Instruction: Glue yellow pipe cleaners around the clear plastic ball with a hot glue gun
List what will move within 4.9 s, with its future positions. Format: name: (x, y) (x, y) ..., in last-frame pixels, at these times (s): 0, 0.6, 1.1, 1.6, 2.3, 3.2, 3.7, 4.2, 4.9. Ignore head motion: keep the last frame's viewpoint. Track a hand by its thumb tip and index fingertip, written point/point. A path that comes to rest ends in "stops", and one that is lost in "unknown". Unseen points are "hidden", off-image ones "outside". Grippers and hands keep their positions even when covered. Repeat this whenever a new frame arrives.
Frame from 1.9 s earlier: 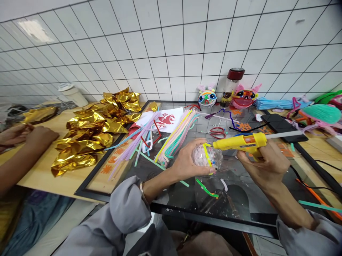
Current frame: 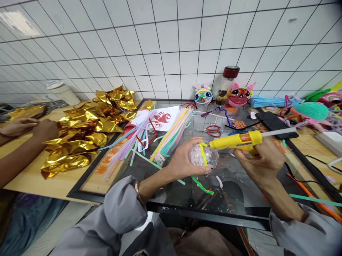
yellow hot glue gun: (240, 142) (241, 141) (241, 142) (242, 142) (244, 143) (248, 137) (235, 146) (238, 145) (238, 145)
right hand: (240, 146)/(246, 154) (239, 146)/(242, 148) (240, 146)/(246, 153) (241, 146)/(245, 151) (241, 147)/(244, 150) (245, 145)/(256, 152) (234, 152)/(241, 152) (227, 152)/(220, 142) (218, 159)/(208, 153)

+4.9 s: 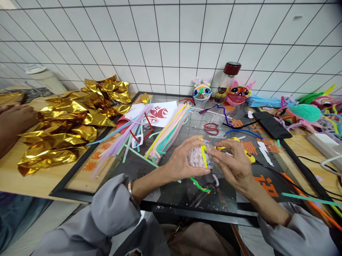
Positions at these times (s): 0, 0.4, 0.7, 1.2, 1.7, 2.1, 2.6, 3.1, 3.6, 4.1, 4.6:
left hand: (209, 175)/(206, 145) (209, 175)/(206, 145) (210, 175)/(207, 146) (209, 174)/(202, 138) (209, 175)/(206, 145) (208, 174)/(207, 146) (207, 174)/(204, 144) (207, 174)/(207, 146) (210, 183)/(207, 144) (207, 179)/(210, 149) (206, 175)/(208, 146)
right hand: (216, 158)/(206, 151) (215, 159)/(205, 151) (214, 159)/(205, 153) (209, 163)/(206, 155) stops

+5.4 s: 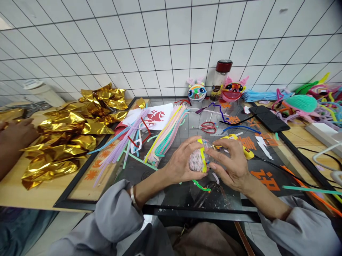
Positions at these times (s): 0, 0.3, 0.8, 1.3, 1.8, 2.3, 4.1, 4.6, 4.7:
clear plastic ball with yellow trim: (200, 158) (200, 158) (201, 157) (201, 158) (201, 159) (201, 159) (169, 113) (179, 124) (180, 124)
long yellow pipe cleaner: (163, 132) (163, 132) (163, 132) (163, 132) (163, 132) (163, 132) hidden (175, 149) (175, 150)
left hand: (206, 174)/(205, 147) (206, 173)/(205, 148) (206, 173)/(205, 148) (206, 174)/(205, 148) (206, 174)/(205, 148) (207, 174)/(205, 148) (178, 124)/(153, 102) (178, 122)/(170, 112) (179, 124)/(171, 115)

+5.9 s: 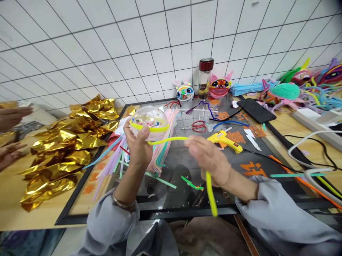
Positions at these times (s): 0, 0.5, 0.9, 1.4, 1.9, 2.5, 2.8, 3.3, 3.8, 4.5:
clear plastic ball with yellow trim: (150, 124) (176, 137) (166, 133) (178, 140) (166, 131) (168, 133) (180, 142) (185, 148) (171, 137) (179, 142)
long yellow pipe cleaner: (195, 142) (226, 166) (215, 171) (216, 189) (212, 182) (212, 172) (238, 130) (227, 158) (202, 161) (197, 182)
left hand: (149, 126)/(134, 113) (175, 142)/(165, 128) (167, 133)/(156, 125) (169, 147)/(169, 125) (157, 132)/(162, 120) (165, 136)/(160, 124) (188, 153)/(173, 130) (193, 158)/(184, 135) (182, 144)/(163, 126) (188, 152)/(172, 131)
right hand: (197, 166)/(185, 156) (214, 116)/(210, 122) (194, 135)/(191, 137) (179, 157)/(179, 163) (180, 157)/(185, 160) (194, 147)/(191, 144) (217, 120)/(214, 120) (210, 148)/(204, 144) (200, 146)/(191, 140) (218, 143)/(227, 144)

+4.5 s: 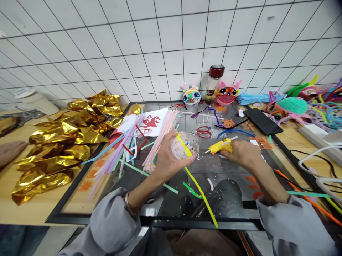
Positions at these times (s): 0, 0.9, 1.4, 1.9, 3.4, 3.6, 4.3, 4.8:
clear plastic ball with yellow trim: (185, 146) (192, 154) stops
yellow hot glue gun: (223, 146) (225, 132) (223, 133) (222, 134) (223, 135) stops
left hand: (193, 157)/(179, 135) (199, 166)/(192, 143) stops
right hand: (222, 151)/(232, 152) (226, 139)/(230, 134) (226, 140)/(229, 136) (226, 139)/(230, 137) (229, 140)/(230, 138) (229, 140)/(229, 138) (229, 140)/(231, 136) (232, 140)/(232, 140)

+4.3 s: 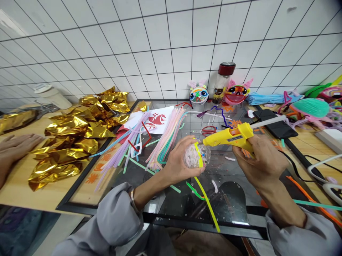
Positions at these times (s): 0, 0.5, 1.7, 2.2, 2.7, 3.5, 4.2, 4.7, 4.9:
clear plastic ball with yellow trim: (198, 155) (198, 155) (183, 140) (172, 131) (173, 133) (195, 153) (194, 155) stops
yellow hot glue gun: (232, 137) (233, 137) (236, 147) stops
long yellow pipe cleaner: (204, 192) (204, 192) (204, 192) (199, 185) (206, 184) hidden (229, 203) (222, 204) (222, 204)
left hand: (202, 168)/(199, 143) (203, 168)/(199, 143) (190, 149)/(177, 127) (181, 139)/(162, 119) (184, 142)/(164, 120) (202, 167)/(195, 140) (201, 168)/(197, 143) (201, 169)/(199, 144) (201, 169)/(200, 145)
right hand: (237, 141)/(239, 138) (240, 142)/(241, 141) (235, 148)/(245, 150) (191, 143)/(192, 145) unknown

